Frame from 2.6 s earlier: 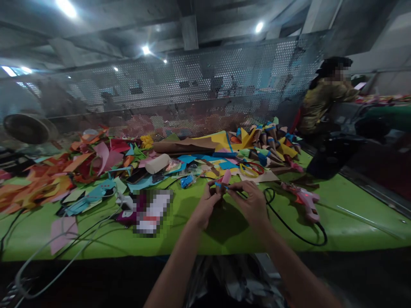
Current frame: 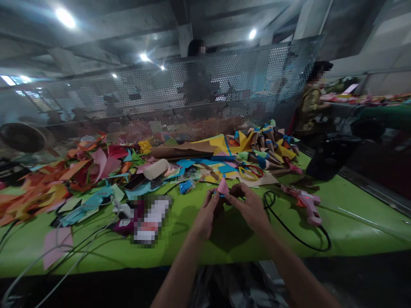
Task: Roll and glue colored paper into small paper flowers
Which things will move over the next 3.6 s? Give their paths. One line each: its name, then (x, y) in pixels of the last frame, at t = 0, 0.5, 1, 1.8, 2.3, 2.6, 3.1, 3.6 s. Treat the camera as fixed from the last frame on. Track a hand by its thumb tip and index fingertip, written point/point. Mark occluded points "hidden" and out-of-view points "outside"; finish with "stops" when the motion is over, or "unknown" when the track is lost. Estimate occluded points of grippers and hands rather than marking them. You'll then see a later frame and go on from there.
brown paper cone with pink tip and blue band: (221, 194) (220, 193) (215, 192) stops
left hand: (218, 192)/(220, 193) (217, 191)/(221, 194) (212, 189)/(219, 194) (212, 190)/(218, 192) (211, 190)/(218, 191) (210, 189)/(218, 192) (210, 189)/(216, 193) (207, 187)/(216, 194)
right hand: (225, 194)/(231, 195) (230, 192)/(231, 194) (227, 201)/(219, 192) (226, 204)/(217, 191) (224, 206)/(214, 192) (223, 206)/(214, 192) (227, 204)/(219, 191) (225, 206)/(216, 193)

